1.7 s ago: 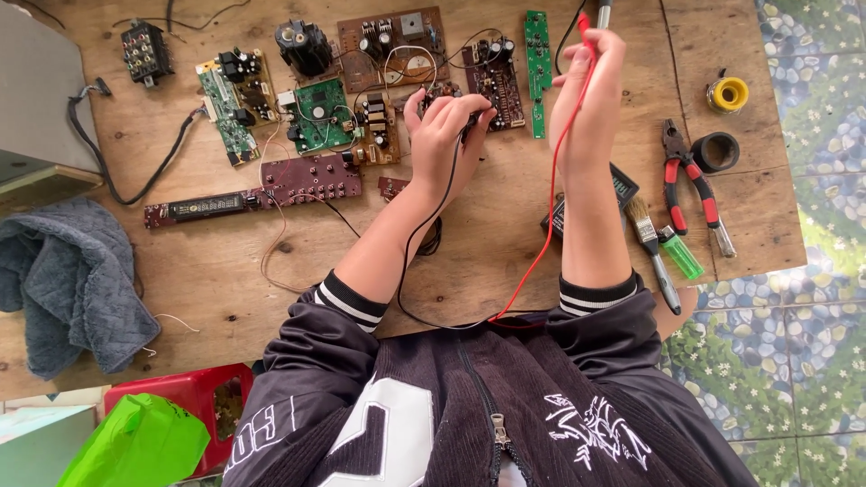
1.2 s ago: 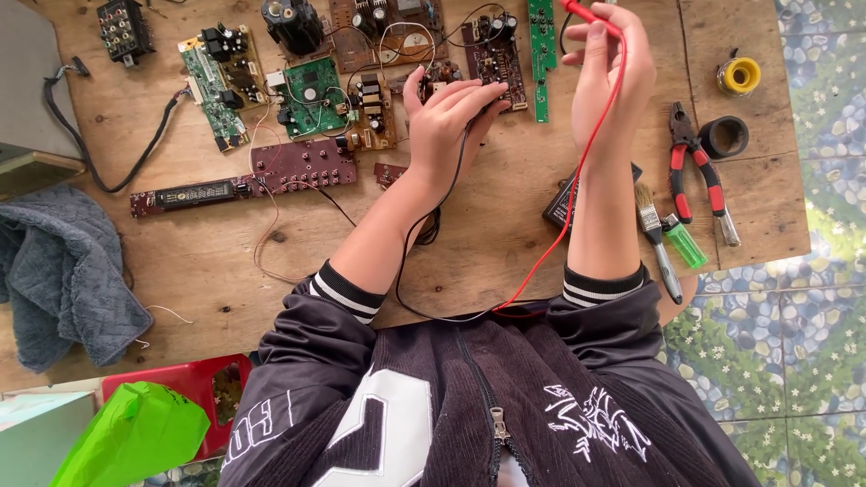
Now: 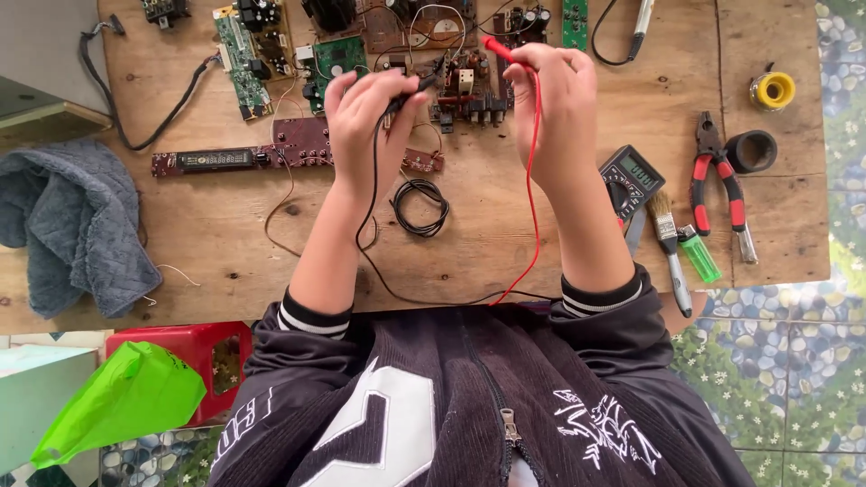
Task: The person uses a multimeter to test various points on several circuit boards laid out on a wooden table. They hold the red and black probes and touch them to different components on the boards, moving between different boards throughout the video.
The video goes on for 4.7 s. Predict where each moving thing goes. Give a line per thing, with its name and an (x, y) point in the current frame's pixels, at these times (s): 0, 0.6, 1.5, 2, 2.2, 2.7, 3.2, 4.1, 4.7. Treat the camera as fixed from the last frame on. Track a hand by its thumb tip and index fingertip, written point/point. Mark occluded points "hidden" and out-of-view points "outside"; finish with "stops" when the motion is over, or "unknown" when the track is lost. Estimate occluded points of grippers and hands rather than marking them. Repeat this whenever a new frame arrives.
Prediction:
red multimeter probe: (499, 50) (458, 103) (446, 107) stops
black multimeter probe: (417, 85) (410, 113) (395, 114) (401, 112) (403, 114) (404, 116) (404, 115) (402, 116) (386, 110)
left hand: (419, 101)/(414, 96) (416, 107)/(417, 106) (404, 104)/(406, 96) (412, 105)/(413, 98) (416, 108)/(414, 99) (417, 107)/(416, 100) (417, 108)/(415, 95) (417, 107)/(416, 96) (383, 90)/(390, 83)
right hand: (519, 69)/(512, 65) (469, 91)/(475, 100) (462, 101)/(460, 104) stops

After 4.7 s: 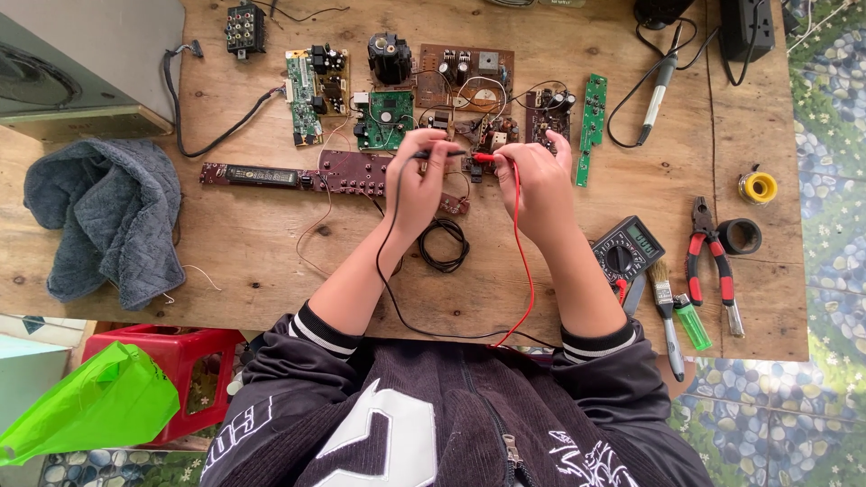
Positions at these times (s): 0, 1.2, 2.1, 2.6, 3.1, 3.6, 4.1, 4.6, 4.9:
red multimeter probe: (487, 158) (459, 163) (457, 162) (451, 161) (446, 160) (441, 150) (447, 153) stops
black multimeter probe: (436, 154) (398, 146) (401, 147) (401, 148) (397, 150) (394, 140) (400, 139) (402, 147) (396, 138)
left hand: (437, 138)/(443, 133) (406, 131)/(410, 137) stops
right hand: (498, 155)/(497, 156) (470, 176)/(465, 169) (471, 174)/(464, 169) (466, 178)/(460, 171) (465, 177)/(457, 168) (464, 179)/(451, 167) (465, 177)/(451, 163) (469, 179)/(460, 166) (469, 178)/(460, 166)

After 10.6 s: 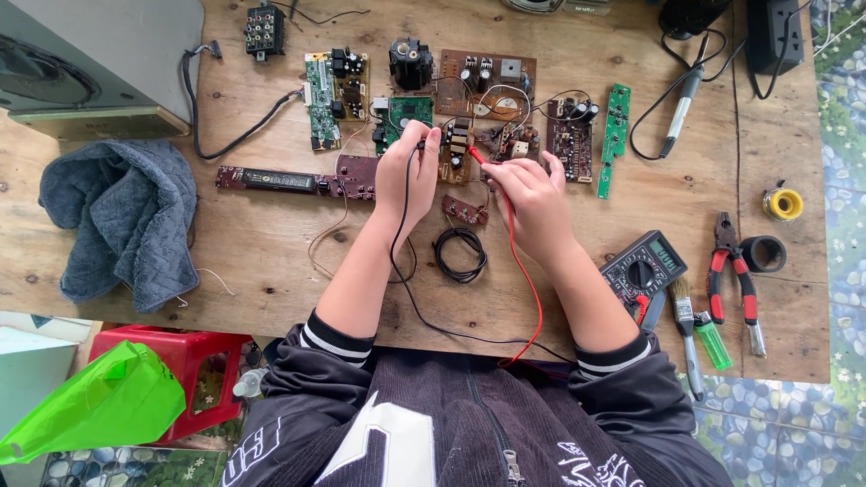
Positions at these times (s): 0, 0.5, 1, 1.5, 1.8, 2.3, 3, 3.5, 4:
black multimeter probe: (422, 143) (424, 145) (424, 144) (425, 145) (436, 139) (433, 144) (428, 148) (389, 132) (382, 127)
left hand: (434, 132)/(433, 146) (436, 133)/(432, 147) (437, 133)/(433, 147) (437, 132)/(433, 145) (444, 131)/(441, 144) (444, 131)/(443, 146) (452, 134)/(447, 145) (379, 118)/(400, 134) (378, 115)/(397, 130)

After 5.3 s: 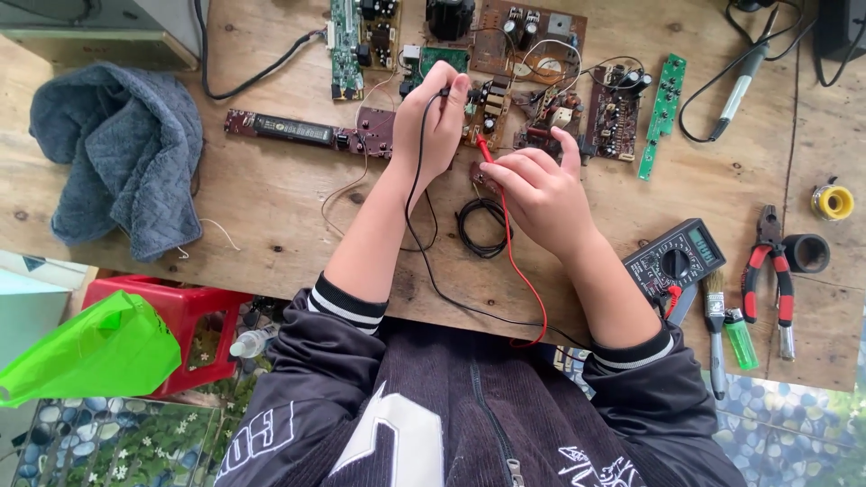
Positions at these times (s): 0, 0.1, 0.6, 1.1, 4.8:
red multimeter probe: (484, 150) (484, 157) (500, 142) (511, 148) (485, 147)
right hand: (503, 172)/(485, 167) (498, 170)/(486, 163) (520, 158)/(514, 155) (529, 152)/(519, 150) (498, 166)/(493, 159)

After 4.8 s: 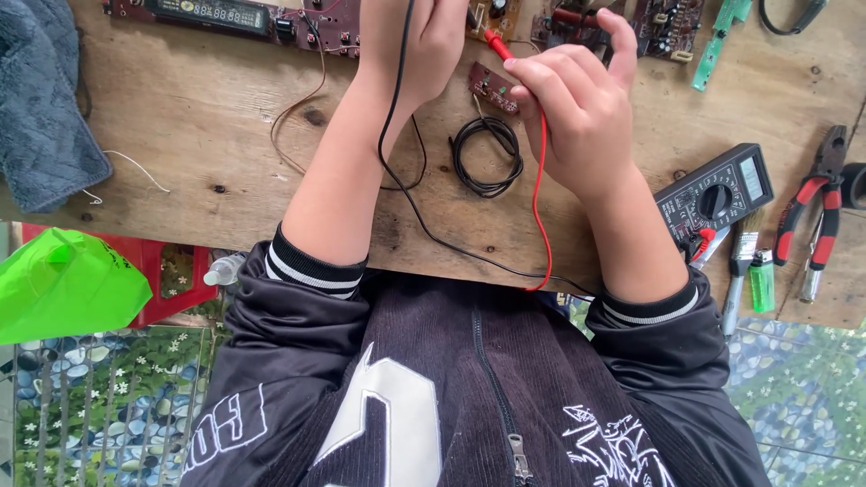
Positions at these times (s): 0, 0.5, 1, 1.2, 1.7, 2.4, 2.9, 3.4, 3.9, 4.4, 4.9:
red multimeter probe: (499, 47) (493, 41) (504, 32) (556, 26) (549, 42) (540, 82) (539, 75) (542, 79) (542, 78) (567, 40) (567, 15)
black multimeter probe: hidden hidden hidden outside (508, 48) (512, 75) (521, 69) (529, 69) (528, 67) (490, 18) outside
right hand: (519, 81)/(509, 67) (521, 73)/(509, 62) (524, 71)/(511, 57) (533, 69)/(525, 53) (554, 71)/(544, 57) (535, 85)/(537, 78) (532, 87)/(540, 78) (537, 81)/(544, 80) (548, 79)/(546, 72) (564, 52)/(569, 41) (588, 34)/(581, 16)

